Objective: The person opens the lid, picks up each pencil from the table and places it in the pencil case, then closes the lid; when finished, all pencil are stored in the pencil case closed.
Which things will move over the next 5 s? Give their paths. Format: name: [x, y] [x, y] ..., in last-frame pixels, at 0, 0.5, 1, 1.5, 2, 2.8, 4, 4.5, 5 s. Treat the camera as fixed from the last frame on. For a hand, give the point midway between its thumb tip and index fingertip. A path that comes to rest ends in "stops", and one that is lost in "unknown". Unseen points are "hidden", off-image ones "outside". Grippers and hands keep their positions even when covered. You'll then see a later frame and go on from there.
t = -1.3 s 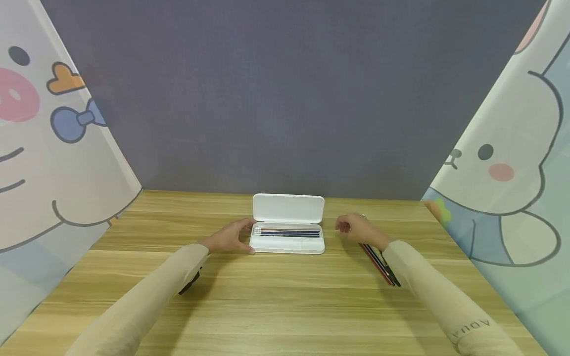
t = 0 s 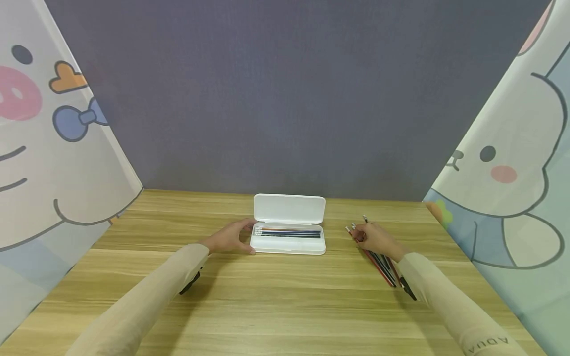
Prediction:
red pencil: [371, 257] [369, 256] [370, 255] [369, 248] [355, 239] [320, 231] [284, 231] stops
right hand: [358, 247] [358, 247] [357, 246] [356, 241] [346, 237] [311, 236] [274, 235] [273, 235] [278, 234]

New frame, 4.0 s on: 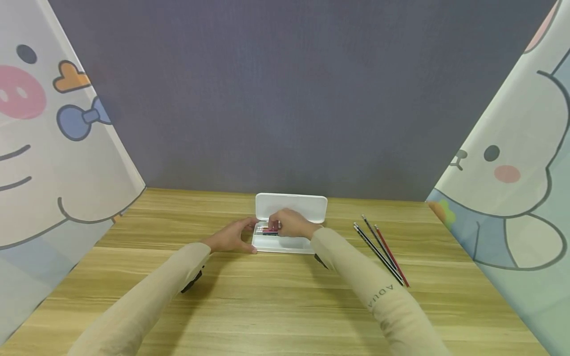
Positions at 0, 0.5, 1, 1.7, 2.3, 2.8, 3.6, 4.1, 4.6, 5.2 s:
right hand: [275, 234] [275, 234] [280, 233] [323, 234] [355, 237] [364, 242] [366, 243] [366, 245] [366, 245] [363, 240]

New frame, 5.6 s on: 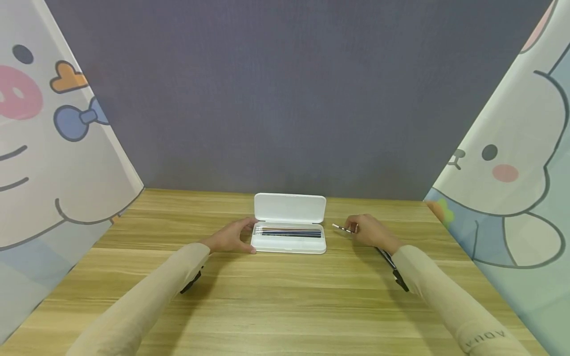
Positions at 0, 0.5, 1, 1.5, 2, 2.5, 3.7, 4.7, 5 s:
black striped pencil: [364, 237] [344, 230] [318, 227] [297, 227] [287, 229] stops
right hand: [353, 235] [328, 233] [307, 231] [291, 231] [279, 231] [277, 231] [301, 226] [324, 231] [323, 232]

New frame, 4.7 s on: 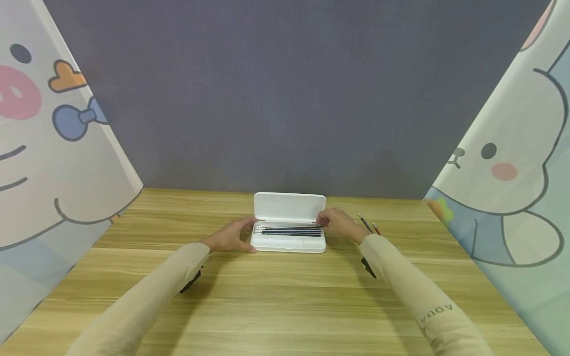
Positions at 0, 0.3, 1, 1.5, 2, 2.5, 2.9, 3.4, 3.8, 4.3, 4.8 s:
dark blue pencil: [370, 241] [370, 241] [370, 241] [370, 241] [370, 241] [377, 248] [377, 248] [377, 247] [377, 243] [367, 235] [345, 232]
right hand: [323, 230] [323, 231] [328, 231] [347, 234] [362, 235] [367, 238] [368, 240] [368, 240] [369, 236] [359, 236] [337, 235]

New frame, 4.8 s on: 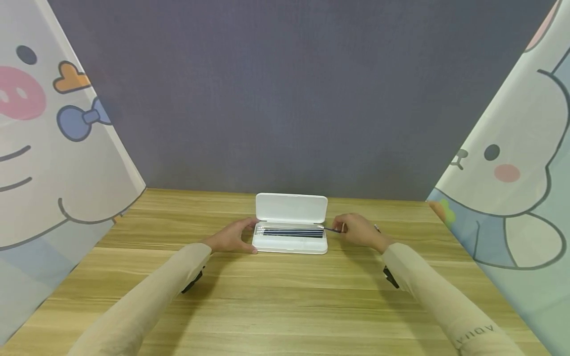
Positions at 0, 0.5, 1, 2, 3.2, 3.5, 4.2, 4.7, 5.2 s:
dark blue pencil: [346, 233] [322, 231] [300, 229] [288, 229] stops
dark patterned pencil: [389, 252] [389, 252] [389, 252] [389, 252] [389, 252] [389, 252] [389, 252] [382, 243] [381, 242]
right hand: [338, 236] [315, 234] [295, 231] [278, 231] [310, 229] [327, 230] [363, 234] [375, 236] [376, 238]

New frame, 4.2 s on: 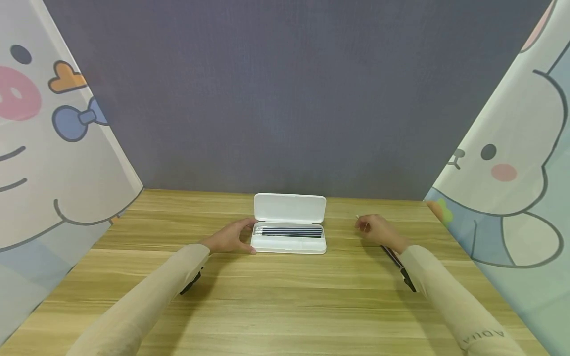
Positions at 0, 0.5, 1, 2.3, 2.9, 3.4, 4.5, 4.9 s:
dark patterned pencil: [386, 250] [380, 242] [379, 241] [368, 232] [346, 230] [317, 229] [289, 230] [288, 231]
right hand: [362, 234] [374, 235] [374, 238] [367, 232] [344, 235] [316, 235] [286, 235] [284, 236]

